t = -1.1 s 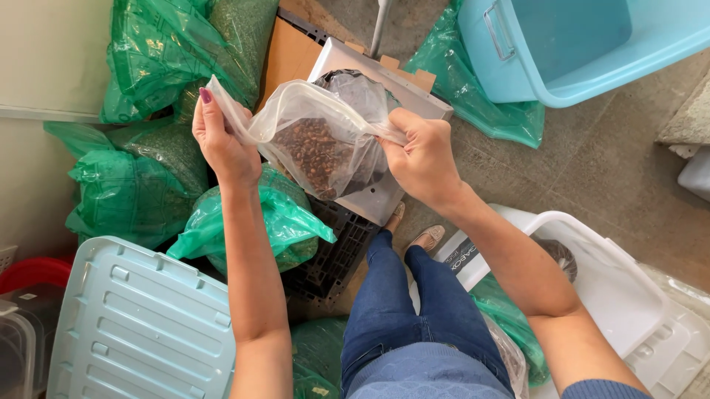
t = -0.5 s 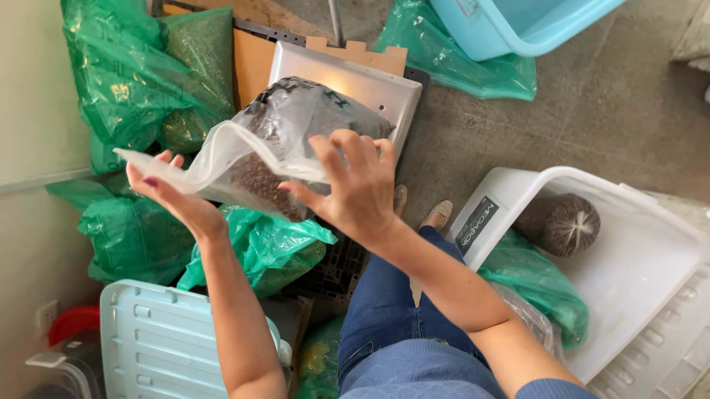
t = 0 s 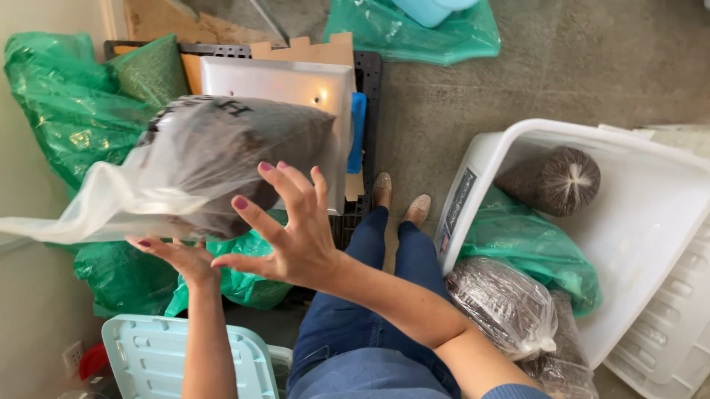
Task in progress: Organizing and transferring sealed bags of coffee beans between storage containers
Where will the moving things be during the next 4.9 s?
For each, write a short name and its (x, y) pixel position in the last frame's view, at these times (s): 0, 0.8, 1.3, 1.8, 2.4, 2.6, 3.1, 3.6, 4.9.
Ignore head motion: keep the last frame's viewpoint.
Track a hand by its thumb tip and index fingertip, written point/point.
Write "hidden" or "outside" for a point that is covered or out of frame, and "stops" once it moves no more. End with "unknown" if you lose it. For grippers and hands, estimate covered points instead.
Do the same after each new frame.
clear bag of coffee beans with black lettering: (216, 164) (290, 163) (260, 164) (298, 149) (298, 149) (298, 149) (298, 149) (298, 149) (223, 156)
left hand: (150, 246)/(137, 232) (180, 220)/(193, 196) (138, 220)/(142, 209) (121, 267)/(134, 264) (333, 214)/(312, 205) (418, 215)/(400, 191) (327, 216)/(316, 212) (350, 226)/(350, 226) (96, 222)/(71, 195)
right hand: (214, 260)/(235, 199) (386, 239)/(397, 209) (372, 232)/(373, 205) (369, 229)/(367, 203) (450, 204)/(439, 192) (516, 211)/(505, 192) (508, 208)/(491, 197) (499, 206)/(493, 201) (174, 219)/(183, 147)

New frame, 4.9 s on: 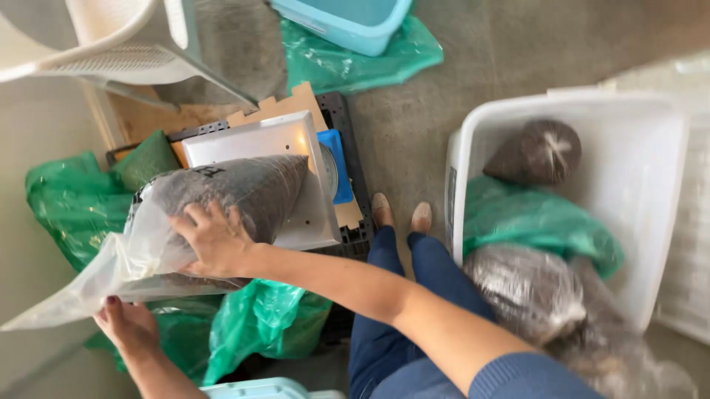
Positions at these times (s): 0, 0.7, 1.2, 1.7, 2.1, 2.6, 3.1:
clear bag of coffee beans with black lettering: (211, 216) (252, 216) (474, 218) (556, 191) (517, 179) (505, 171) (505, 171)
left hand: (112, 301)/(88, 284) (108, 274)/(119, 263) (399, 175)/(395, 153) (553, 125)/(545, 139) (527, 138)/(509, 143) (516, 178)/(543, 158) (557, 295)/(584, 292)
right hand: (174, 279)/(169, 216) (251, 228)/(271, 225) (507, 358)/(487, 338) (545, 242)/(541, 242) (495, 207)/(481, 218) (485, 198)/(458, 189) (591, 338)/(596, 310)

